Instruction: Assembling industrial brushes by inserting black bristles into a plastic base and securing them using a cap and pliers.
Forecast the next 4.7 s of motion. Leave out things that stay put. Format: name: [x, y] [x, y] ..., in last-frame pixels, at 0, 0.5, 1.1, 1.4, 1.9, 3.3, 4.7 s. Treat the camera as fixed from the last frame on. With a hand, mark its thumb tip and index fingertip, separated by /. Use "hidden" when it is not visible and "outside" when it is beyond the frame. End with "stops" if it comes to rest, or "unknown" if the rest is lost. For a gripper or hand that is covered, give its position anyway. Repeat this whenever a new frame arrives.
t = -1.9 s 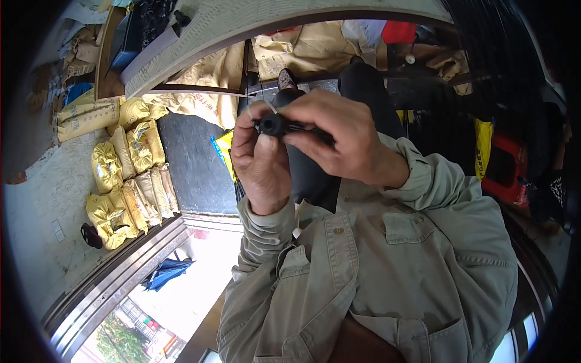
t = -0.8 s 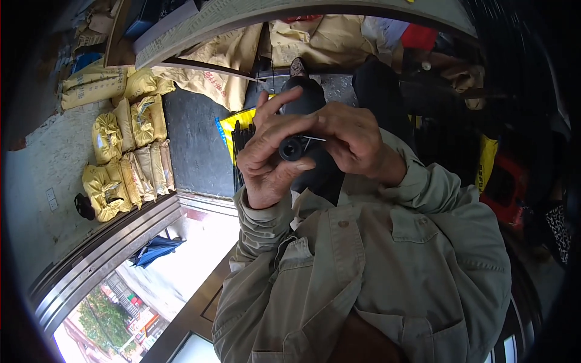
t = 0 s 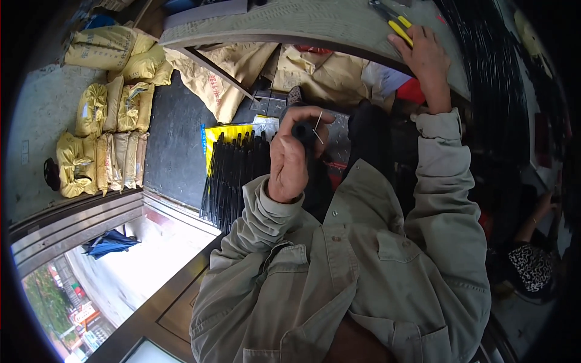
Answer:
black rib assembly with round plastic cap: [302, 132] [286, 132] [291, 138] [312, 157] [313, 170] [323, 150] [287, 97]
yellow-handled pliers: [398, 25] [347, 79] [344, 140] [370, 161] [370, 169] [373, 150] outside
left hand: [291, 140]/[320, 130] [270, 139]/[305, 142] [277, 140]/[307, 128] [317, 175]/[333, 126] [339, 205]/[342, 152] [345, 177]/[344, 130] [283, 93]/[308, 91]
right hand: [399, 33]/[412, 31] [374, 95]/[359, 84] [375, 119]/[368, 110] [400, 175]/[400, 151] [398, 183]/[392, 154] [389, 162]/[387, 144] outside

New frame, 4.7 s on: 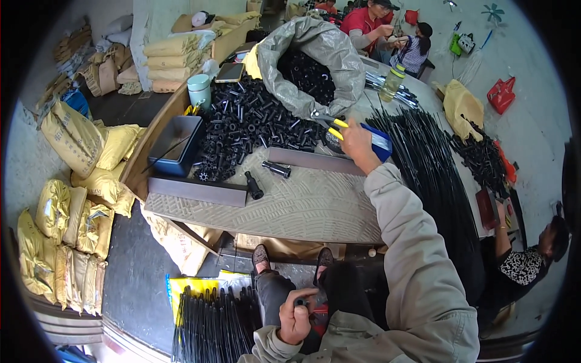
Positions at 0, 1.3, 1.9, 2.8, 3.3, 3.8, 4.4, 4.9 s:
black rib assembly with round plastic cap: [300, 303] [345, 341] [348, 357] [351, 352] [347, 353] [306, 349] [320, 349] [316, 351]
yellow-handled pliers: [332, 125] [399, 296] [400, 328] [401, 327] [394, 322] [360, 327] [361, 329] [370, 336]
left hand: [302, 305]/[312, 291] [344, 350]/[344, 325] outside/[349, 339] outside/[354, 336] outside/[347, 335] [302, 362]/[316, 335] outside/[322, 329] [315, 361]/[329, 332]
right hand: [341, 140]/[344, 135] [364, 337]/[359, 333] [358, 355]/[356, 347] [360, 351]/[359, 340] [356, 350]/[352, 340] [366, 321]/[367, 319] [383, 314]/[381, 310] [384, 334]/[373, 333]

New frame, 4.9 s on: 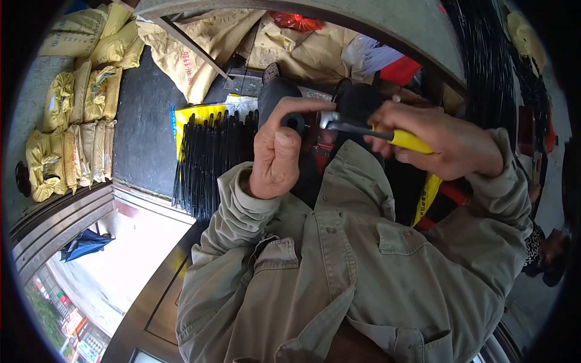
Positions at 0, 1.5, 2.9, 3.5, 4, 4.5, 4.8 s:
yellow-handled pliers: [381, 135] [415, 15] stops
left hand: [282, 131]/[320, 107] [258, 89]/[241, 64] [478, 93]/[488, 65] [477, 90]/[483, 61] [471, 93]/[478, 70] [474, 80]/[484, 68] [453, 120]/[470, 117]
right hand: [402, 145]/[387, 134] [455, 33]/[460, 36] unknown

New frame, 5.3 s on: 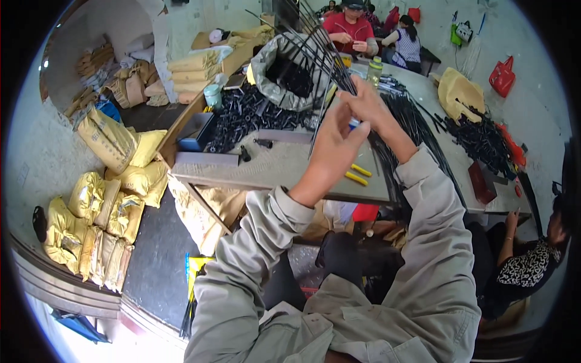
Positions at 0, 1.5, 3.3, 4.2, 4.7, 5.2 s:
bundle of thin black ribs: [340, 77] [313, 154] [276, 168] [291, 182] [298, 167] [301, 170]
left hand: [361, 118]/[358, 110] [316, 140]/[328, 136] [280, 155]/[280, 144] [284, 181]/[290, 145] [296, 200]/[309, 168] [299, 196]/[310, 166]
right hand: [340, 91]/[347, 86] [327, 172]/[322, 169] [296, 203]/[286, 210] [293, 220]/[288, 219] [321, 179]/[319, 173] [349, 120]/[348, 120]

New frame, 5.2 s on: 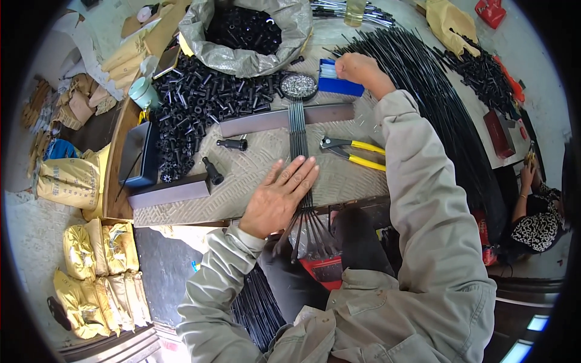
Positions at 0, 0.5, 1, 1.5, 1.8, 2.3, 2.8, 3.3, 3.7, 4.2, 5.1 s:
thin silver wire: hidden [323, 78] [312, 98] [307, 98] [302, 98] [295, 95] [298, 101] [290, 104] hidden hidden hidden
left hand: [306, 208]/[314, 165] [294, 194]/[308, 161] [303, 197]/[306, 162] [315, 212]/[309, 162] unknown
right hand: [343, 71]/[341, 72] [327, 73]/[322, 71] [318, 102]/[311, 103] [310, 98]/[306, 99] [305, 100]/[302, 99] [303, 98]/[301, 94] [312, 99]/[309, 98] [345, 70]/[345, 71] [347, 68]/[345, 68] [317, 103]/[307, 103] [312, 100]/[308, 102]

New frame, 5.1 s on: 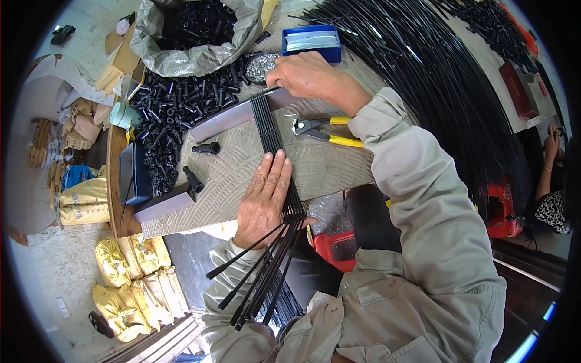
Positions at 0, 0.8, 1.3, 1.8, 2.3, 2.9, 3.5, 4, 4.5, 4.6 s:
bundle of thin black ribs: [280, 171] [283, 169] [284, 165] [288, 170] [277, 190] [279, 253] [280, 239] [273, 234] [271, 230] [271, 225]
thin silver wire: hidden hidden hidden hidden hidden [297, 238] [288, 228] [291, 247] [283, 253] [283, 251]
left hand: [313, 217]/[287, 161] [312, 214]/[292, 162] [296, 191]/[291, 156] [304, 199]/[290, 158] [306, 214]/[283, 158] [280, 242]/[285, 213] [279, 230]/[284, 203] [288, 236]/[289, 210] [300, 244]/[292, 206] [302, 244]/[295, 204]
right hand: [280, 81]/[278, 83] [281, 76]/[283, 78] [316, 32]/[318, 33] [323, 31]/[323, 31] [350, 168]/[333, 152] [345, 217]/[305, 231] [336, 212]/[295, 232] [327, 232]/[315, 241] [325, 241]/[308, 251] [315, 247]/[298, 253]

